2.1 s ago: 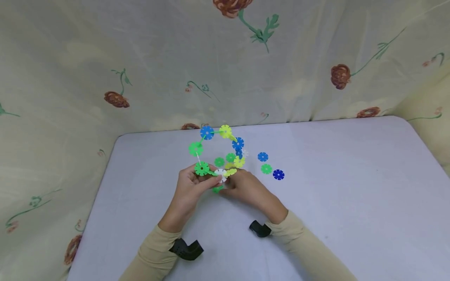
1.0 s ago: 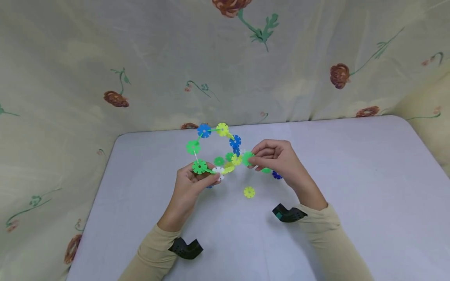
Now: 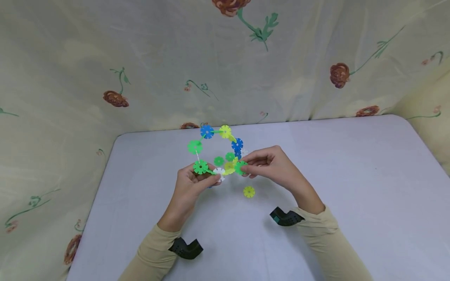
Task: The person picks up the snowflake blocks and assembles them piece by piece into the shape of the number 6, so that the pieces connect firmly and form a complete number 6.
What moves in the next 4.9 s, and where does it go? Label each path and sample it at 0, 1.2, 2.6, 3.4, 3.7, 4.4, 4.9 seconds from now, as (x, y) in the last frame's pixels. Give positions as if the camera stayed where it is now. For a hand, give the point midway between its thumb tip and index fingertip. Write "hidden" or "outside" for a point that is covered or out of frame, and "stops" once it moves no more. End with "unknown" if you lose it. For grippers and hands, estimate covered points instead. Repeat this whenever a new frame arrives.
green snowflake block: (240, 168) (237, 171) (226, 169) (227, 172) (228, 174) stops
yellow snowflake block: (249, 191) (249, 191) (249, 191) (240, 165) (240, 169) (236, 179) (232, 171)
left hand: (223, 171) (224, 171) (224, 172) (226, 173) (227, 174) (230, 179) (228, 175)
right hand: (245, 165) (242, 168) (252, 186) (246, 166) (245, 168) (242, 175) (247, 162)

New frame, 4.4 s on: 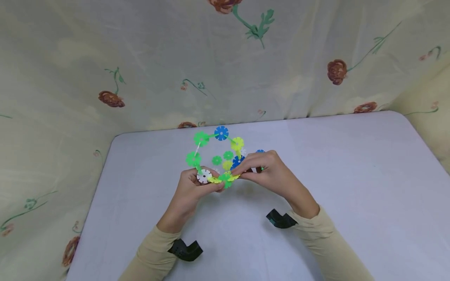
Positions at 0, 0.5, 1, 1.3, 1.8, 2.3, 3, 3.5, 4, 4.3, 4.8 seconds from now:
multicolored snowflake block assembly: (217, 157) (212, 152) (216, 149) (216, 148) (218, 149) (218, 151) (228, 154) (230, 166) stops
green snowflake block: (226, 180) (225, 176) (224, 174) (222, 173) (224, 175) (226, 175) (238, 178) (245, 186) (243, 185) stops
yellow snowflake block: (234, 178) (229, 171) (230, 170) (229, 169) (231, 170) (232, 172) (244, 172) (249, 179) (248, 178) stops
left hand: (228, 178) (225, 174) (225, 172) (224, 172) (225, 173) (227, 175) (221, 161) (211, 159) stops
right hand: (240, 175) (245, 161) (245, 160) (246, 160) (247, 161) (245, 164) (251, 154) (252, 158) (252, 158) (252, 159) (272, 164)

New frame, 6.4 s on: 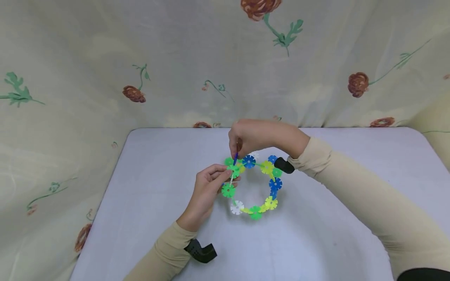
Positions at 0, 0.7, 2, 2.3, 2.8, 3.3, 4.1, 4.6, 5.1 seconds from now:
multicolored snowflake block assembly: (252, 187) (252, 188) (251, 183) (251, 185) (252, 187) (253, 191) (252, 194) stops
green snowflake block: (256, 213) (255, 214) (256, 207) (257, 209) (254, 212) (253, 215) (252, 219) (251, 219) (250, 222)
yellow snowflake block: (264, 208) (263, 210) (264, 202) (264, 204) (263, 208) (262, 212) (261, 216) (260, 216) (259, 220)
dark blue snowflake block: (236, 159) (236, 162) (231, 161) (232, 162) (234, 164) (237, 165) (237, 168) stops
blue snowflake block: (273, 159) (273, 159) (273, 160) (274, 160) (268, 143) (241, 153) (240, 157) (239, 158) (241, 160)
right hand: (240, 159) (240, 162) (275, 159) (278, 159) (271, 141) (245, 149) (242, 154) stops

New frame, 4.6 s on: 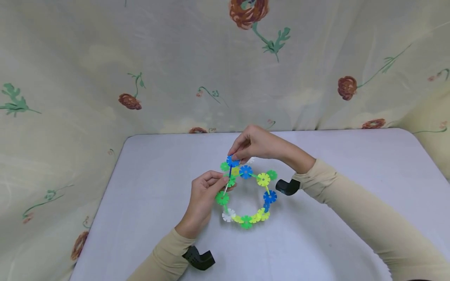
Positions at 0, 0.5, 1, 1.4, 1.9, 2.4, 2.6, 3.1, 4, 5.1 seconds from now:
multicolored snowflake block assembly: (246, 197) (247, 200) (243, 197) (245, 199) (241, 198) (234, 198) stops
green snowflake block: (246, 222) (245, 225) (241, 222) (243, 223) (241, 222) (234, 219) (234, 219) stops
yellow snowflake block: (255, 219) (254, 222) (250, 219) (252, 220) (249, 219) (242, 215) stops
dark blue snowflake block: (231, 172) (233, 174) (230, 170) (231, 174) (228, 174) (225, 177) (220, 177) (219, 177) (218, 180) (217, 181)
blue snowflake block: (233, 161) (236, 163) (233, 159) (234, 163) (229, 165) (224, 166) (223, 167) (220, 166) (221, 169) (219, 171)
green snowflake block: (271, 175) (271, 175) (271, 175) (271, 175) (271, 175) (271, 175) (271, 175) (271, 172) (236, 155) (220, 160)
left hand: (233, 175) (234, 177) (232, 174) (234, 176) (230, 168) (228, 168) (226, 168) stops
right hand: (236, 158) (238, 159) (235, 157) (236, 159) (231, 162) (228, 162) (243, 160) (270, 173) (242, 154) (226, 160)

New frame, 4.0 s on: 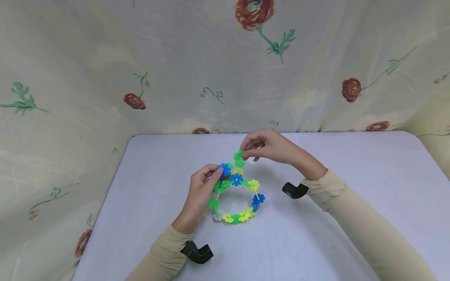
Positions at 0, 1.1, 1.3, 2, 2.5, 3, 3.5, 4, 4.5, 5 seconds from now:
yellow snowflake block: (244, 216) (242, 217) (241, 217) (243, 219) (245, 211) (244, 208) (243, 206) (244, 207) (244, 206) (239, 213)
green snowflake block: (240, 155) (224, 161) (224, 161) (227, 164) (221, 159) (219, 158) stops
yellow snowflake block: (238, 172) (238, 172) (238, 172) (238, 172) (238, 172) (238, 171) (240, 171) (227, 145) (219, 151) (218, 151)
left hand: (229, 168) (227, 168) (227, 168) (228, 170) (223, 165) (221, 161) stops
right hand: (246, 155) (230, 160) (231, 159) (232, 165) (230, 161) (243, 168) (245, 168) (233, 143) (224, 149) (223, 148)

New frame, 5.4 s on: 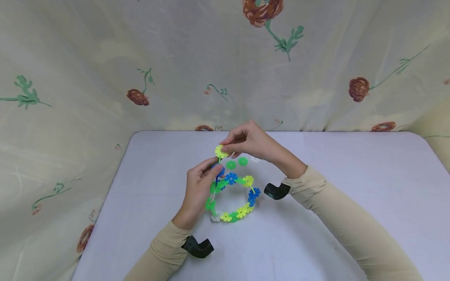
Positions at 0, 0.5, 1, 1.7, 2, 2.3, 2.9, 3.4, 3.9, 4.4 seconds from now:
multicolored snowflake block assembly: (232, 197) (233, 199) (233, 199) (229, 197) (228, 198) (236, 204) (235, 206) stops
green snowflake block: (233, 217) (234, 220) (234, 223) (232, 223) (232, 222) (240, 233) (241, 236) stops
yellow snowflake block: (241, 212) (242, 217) (242, 219) (239, 217) (239, 217) (249, 228) stops
dark blue snowflake block: (217, 180) (217, 183) (218, 184) (215, 184) (212, 184) (219, 190) (218, 193) stops
blue snowflake block: (219, 171) (220, 174) (221, 176) (216, 175) (213, 175) (220, 180) (220, 183) stops
green snowflake block: (219, 161) (222, 163) (222, 165) (217, 165) (213, 165) (220, 171) (221, 175) stops
yellow snowflake block: (221, 151) (223, 154) (224, 156) (217, 156) (212, 156) (219, 162) (223, 165) stops
white snowflake block: (255, 160) (255, 160) (255, 160) (255, 160) (256, 159) (259, 164) (261, 164) (240, 158) (232, 159) (231, 160)
right hand: (227, 149) (229, 152) (230, 155) (249, 152) (254, 156) (259, 162) (263, 164) (243, 156) (238, 159) (237, 160)

